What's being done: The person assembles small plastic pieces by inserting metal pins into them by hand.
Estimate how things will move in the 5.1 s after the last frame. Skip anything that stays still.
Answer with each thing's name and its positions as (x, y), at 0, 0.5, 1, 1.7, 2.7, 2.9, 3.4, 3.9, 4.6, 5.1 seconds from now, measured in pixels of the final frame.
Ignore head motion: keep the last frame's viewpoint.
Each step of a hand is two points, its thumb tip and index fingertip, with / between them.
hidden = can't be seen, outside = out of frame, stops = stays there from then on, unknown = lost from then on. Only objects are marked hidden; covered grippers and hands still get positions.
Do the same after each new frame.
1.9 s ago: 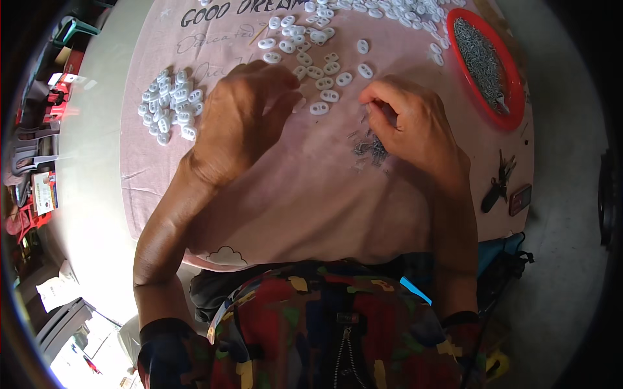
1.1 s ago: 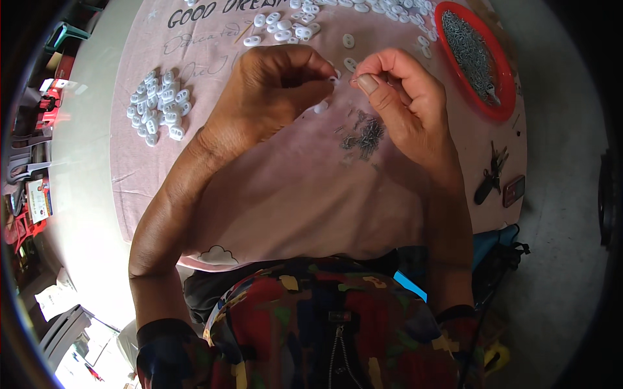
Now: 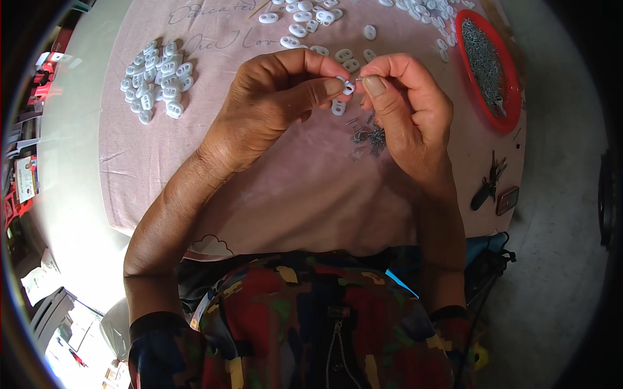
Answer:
white oval two-hole plastic shell: (339, 108) (339, 108) (339, 108) (339, 108) (339, 108) (339, 108) (339, 108) (363, 74) (359, 80) (365, 80)
small white plastic plunger insert: (347, 86) (347, 87) (347, 90) (344, 86) (348, 85) (347, 85) (322, 63) (335, 82) (339, 81) (343, 87)
small metal spring pin: (357, 79) (352, 82) (351, 83) (350, 83) (353, 79) (345, 71) (327, 52) (342, 70) (348, 69) (351, 80)
left hand: (341, 86)/(346, 80) (339, 86)/(349, 77) (337, 87)/(344, 79) (335, 87)/(343, 72) (339, 77)/(344, 73) (341, 79)/(345, 77) (315, 55)/(319, 60) (327, 71)/(334, 74) (331, 73)/(339, 75) (339, 84)/(340, 83)
right hand: (371, 81)/(365, 74) (367, 85)/(364, 80) (360, 84)/(357, 83) (364, 81)/(360, 72) (362, 82)/(359, 76) (359, 81)/(357, 76) (349, 108)/(345, 93) (375, 81)/(360, 66) (365, 85)/(358, 64) (377, 82)/(367, 60)

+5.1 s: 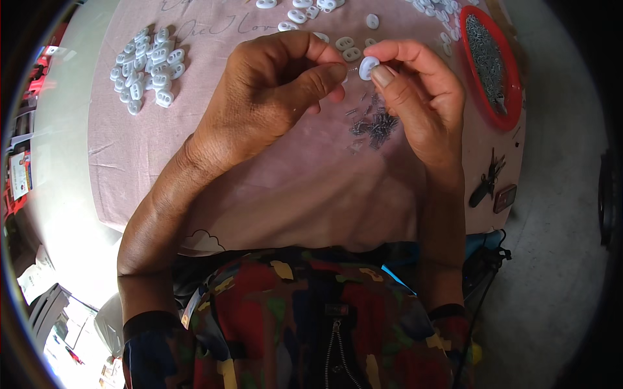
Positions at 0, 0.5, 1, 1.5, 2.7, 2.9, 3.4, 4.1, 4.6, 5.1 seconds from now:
white oval two-hole plastic shell: (369, 68) (357, 72) (361, 68) (354, 66) (359, 74) (358, 74) (358, 76) (356, 91) (350, 98) (344, 104)
small white plastic plunger insert: (344, 75) (345, 72) (346, 70) (343, 69) (347, 78) (347, 79) (349, 81) (347, 93) (343, 100) (335, 106)
left hand: (340, 71)/(340, 71) (340, 75)/(337, 76) (340, 66)/(344, 63) (338, 62)/(341, 64) (342, 59)/(348, 68) (339, 65)/(346, 74) (344, 63)/(346, 75) (349, 81)/(346, 84) (345, 90)/(343, 94) (340, 94)/(327, 105)
right hand: (381, 72)/(371, 47) (369, 76)/(361, 58) (373, 73)/(368, 55) (369, 72)/(361, 53) (355, 89)/(360, 49) (358, 85)/(356, 47) (361, 84)/(357, 50) (338, 102)/(352, 67) (336, 105)/(362, 96) (329, 111)/(357, 103)

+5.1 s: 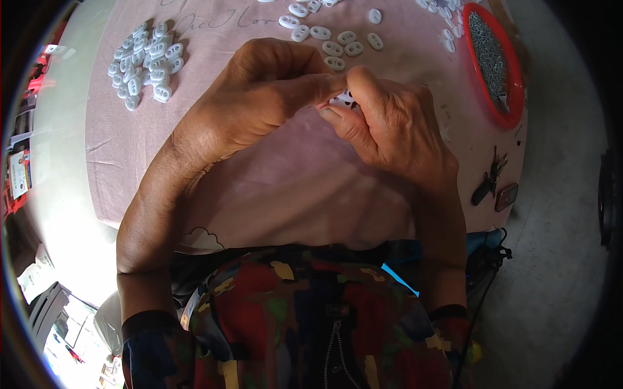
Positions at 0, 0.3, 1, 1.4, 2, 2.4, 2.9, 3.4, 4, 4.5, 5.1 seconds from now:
left hand: (341, 88)/(327, 100) (338, 90)/(324, 103) (335, 102)/(322, 113) (335, 96)/(324, 106) (171, 59)/(174, 39) (325, 89)/(337, 53) (305, 3)/outside (319, 7)/outside (348, 55)/(354, 49) (353, 56)/(361, 50) (352, 52)/(356, 53)
right hand: (330, 106)/(358, 97) (329, 110)/(354, 100) (327, 117)/(352, 110) (335, 106)/(358, 99) (388, 99)/(393, 94) (388, 79)/(392, 75) (385, 66)/(385, 56) (387, 57)/(385, 48) (387, 53)/(378, 45) (387, 61)/(388, 48) (389, 56)/(384, 45)

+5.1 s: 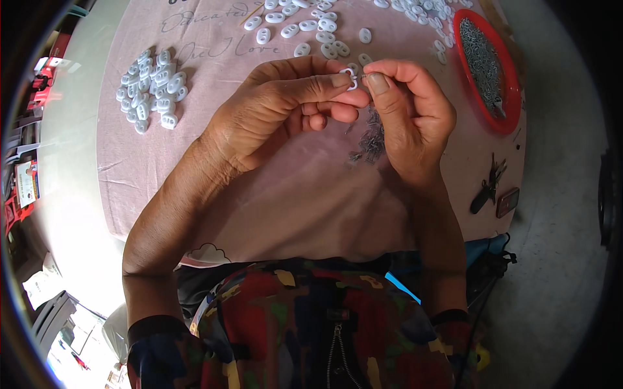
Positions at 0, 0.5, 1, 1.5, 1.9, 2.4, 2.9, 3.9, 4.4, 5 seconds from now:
white oval two-hole plastic shell: hidden hidden hidden hidden hidden hidden hidden (348, 90) (371, 73) (373, 65)
small white plastic plunger insert: (349, 79) (354, 83) (355, 75) (358, 83) (355, 84) (357, 84) (358, 84) (316, 41) (337, 69) (347, 75)
small metal spring pin: (361, 78) (360, 82) (362, 74) (364, 78) (364, 79) (364, 80) (350, 63) (322, 32) (347, 63) (356, 70)
left hand: (342, 79)/(348, 78) (347, 83)/(349, 82) (343, 75)/(349, 73) (348, 80)/(353, 75) (346, 79)/(352, 78) (350, 81)/(353, 79) (349, 81)/(355, 80) (302, 41)/(315, 39) (328, 64)/(335, 62) (337, 75)/(341, 71)
right hand: (377, 80)/(373, 70) (374, 82)/(368, 76) (375, 79)/(366, 65) (375, 81)/(374, 79) (366, 87)/(363, 82) (376, 82)/(374, 76) (372, 84)/(369, 82) (364, 89)/(363, 74) (375, 84)/(367, 65) (381, 77)/(371, 54)

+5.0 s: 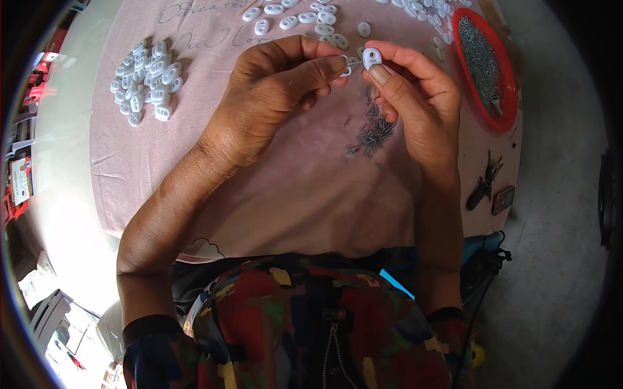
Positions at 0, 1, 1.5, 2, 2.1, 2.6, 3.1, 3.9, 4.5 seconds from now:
white oval two-hole plastic shell: (372, 58) (358, 66) (357, 65) (361, 62) (362, 65) (370, 58) (365, 62) (359, 62) (336, 90)
small white plastic plunger insert: (346, 67) (347, 71) (345, 73) (350, 70) (353, 74) (355, 71) (355, 83) (341, 90) hidden
left hand: (336, 66)/(339, 63) (340, 67)/(343, 67) (339, 65)/(345, 69) (335, 59)/(344, 62) (336, 62)/(347, 65) (338, 67)/(346, 66) (348, 76)/(354, 72) (347, 76)/(345, 75) (340, 71)/(344, 75)
right hand: (380, 69)/(370, 47) (364, 81)/(360, 49) (357, 86)/(361, 50) (366, 78)/(364, 44) (368, 75)/(366, 44) (379, 68)/(376, 45) (375, 71)/(373, 44) (366, 70)/(356, 44) (362, 76)/(356, 60)

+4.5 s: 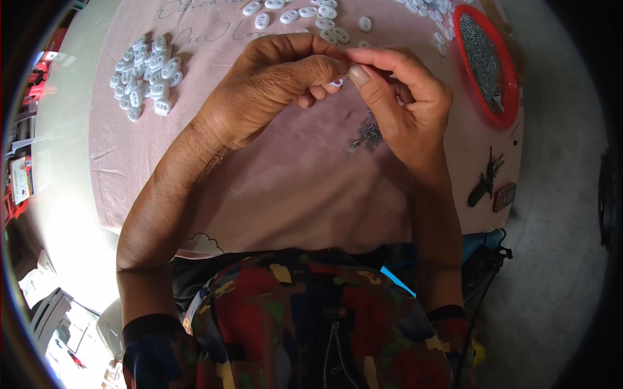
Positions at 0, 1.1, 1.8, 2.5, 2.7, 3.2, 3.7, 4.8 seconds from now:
white oval two-hole plastic shell: (337, 83) (337, 83) (337, 83) (337, 83) (337, 83) (337, 83) (346, 68) (361, 57)
small white plastic plunger insert: hidden (353, 69) (353, 68) (350, 61) (352, 66) (313, 27) (323, 36) (340, 60)
small metal spring pin: hidden (359, 66) (361, 65) (360, 56) (358, 61) (322, 21) (331, 31) hidden
left hand: (340, 63)/(345, 68) (345, 64)/(350, 55) (341, 62)/(349, 58) (339, 57)/(345, 52) (341, 61)/(348, 57) (295, 23)/(304, 19) (312, 31)/(318, 27) (333, 57)/(333, 51)
right hand: (363, 69)/(357, 52) (370, 70)/(369, 64) (373, 64)/(370, 62) (378, 58)/(373, 51) (370, 65)/(368, 60) (362, 69)/(360, 54) (358, 73)/(354, 60) (372, 62)/(364, 42)

